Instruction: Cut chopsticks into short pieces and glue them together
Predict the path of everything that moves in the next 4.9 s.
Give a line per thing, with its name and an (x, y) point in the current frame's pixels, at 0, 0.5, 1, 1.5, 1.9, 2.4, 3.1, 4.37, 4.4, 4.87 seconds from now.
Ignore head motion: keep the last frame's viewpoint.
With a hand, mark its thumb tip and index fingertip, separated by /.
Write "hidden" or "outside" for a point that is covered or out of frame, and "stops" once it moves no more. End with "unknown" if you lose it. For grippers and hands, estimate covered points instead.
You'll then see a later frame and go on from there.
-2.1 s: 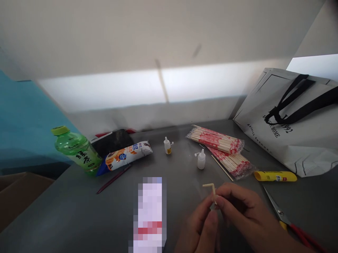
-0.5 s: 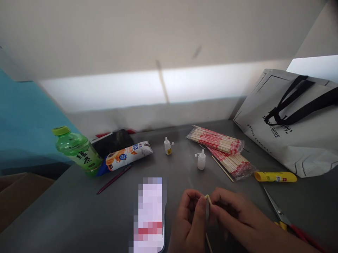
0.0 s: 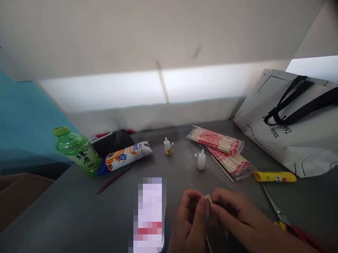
left hand: (205, 197)/(205, 205) (207, 197)/(205, 204) (206, 197)/(206, 204) (206, 198)/(206, 205) (206, 198)/(206, 205) (206, 198)/(205, 206) (206, 198)/(205, 205) (207, 198)/(206, 203) (207, 198)/(206, 203) (205, 199)/(205, 196)
right hand: (209, 206)/(215, 223) (209, 209)/(212, 220) (209, 207)/(211, 213) (210, 206)/(211, 214) (210, 211)/(213, 219) (209, 207)/(211, 217) (211, 208)/(211, 218) (213, 208)/(210, 219) (213, 208)/(210, 219) (212, 204)/(209, 214)

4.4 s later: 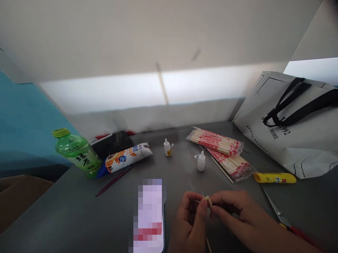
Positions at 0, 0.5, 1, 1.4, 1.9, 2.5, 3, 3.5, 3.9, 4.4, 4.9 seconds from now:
small L-shaped piece of glued chopstick segments: (209, 200) (208, 197) (208, 197) (208, 197) (208, 197) (208, 198) (208, 197) (207, 196) (207, 196) (207, 196) (211, 188)
left hand: (207, 199)/(206, 204) (205, 200)/(205, 198) (206, 199)/(206, 202) (207, 199)/(207, 203) (209, 200)/(207, 203) (205, 196)/(205, 203) (204, 195)/(204, 203) (204, 195)/(204, 203) (203, 195)/(204, 203) (203, 195)/(201, 201) (199, 198)/(197, 201)
right hand: (213, 209)/(210, 221) (212, 206)/(209, 215) (213, 208)/(210, 218) (212, 207)/(210, 218) (211, 205)/(212, 219) (212, 205)/(213, 220) (212, 206)/(206, 214) (211, 206)/(204, 212) (212, 203)/(204, 210) (212, 203)/(205, 209) (214, 194)/(208, 202)

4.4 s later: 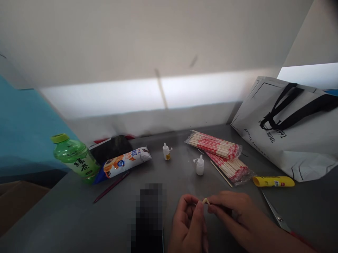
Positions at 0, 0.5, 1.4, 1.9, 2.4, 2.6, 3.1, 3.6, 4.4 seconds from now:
small L-shaped piece of glued chopstick segments: (206, 201) (210, 192) (207, 202) (207, 201) (207, 200) (206, 201) stops
left hand: (201, 200)/(200, 206) (198, 203)/(196, 207) (208, 205)/(206, 208) (208, 204)/(207, 208) (208, 204)/(206, 210) (207, 203)/(206, 210) (207, 203)/(206, 208) (205, 201)/(205, 206) (205, 204)/(205, 209)
right hand: (211, 208)/(204, 215) (212, 199)/(207, 207) (210, 208)/(208, 220) (213, 207)/(213, 214) (213, 206)/(214, 217) (212, 205)/(213, 216) (213, 207)/(209, 209) (213, 206)/(205, 202) (210, 208)/(204, 211)

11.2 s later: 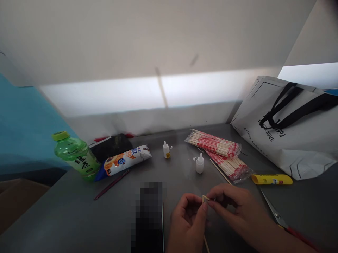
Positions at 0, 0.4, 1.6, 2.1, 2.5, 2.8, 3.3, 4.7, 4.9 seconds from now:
small L-shaped piece of glued chopstick segments: (205, 198) (205, 199) (211, 188) (210, 190) (209, 190) (209, 191) (208, 191) (208, 197) (207, 205)
left hand: (208, 202)/(204, 206) (209, 202)/(202, 203) (197, 228)/(196, 239) (142, 201)/(134, 207) (148, 241)/(141, 212) (146, 236)/(140, 213) (145, 248)/(140, 212) (153, 224)/(149, 227) unknown
right hand: (211, 203)/(207, 206) (210, 202)/(207, 204) (215, 193)/(212, 190) (213, 195)/(211, 193) (211, 194)/(210, 192) (212, 196)/(211, 193) (212, 196)/(210, 194) (211, 200)/(209, 198) (210, 208)/(207, 203)

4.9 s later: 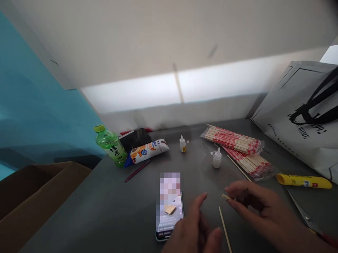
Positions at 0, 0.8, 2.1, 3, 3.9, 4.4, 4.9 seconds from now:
small L-shaped piece of glued chopstick segments: (226, 197) (222, 207) stops
right hand: (230, 200)/(225, 195) (228, 210)/(223, 208) (229, 214)/(226, 218) (228, 212)/(223, 214) (228, 213)/(221, 213) (227, 214)/(225, 218) (226, 213)/(224, 219)

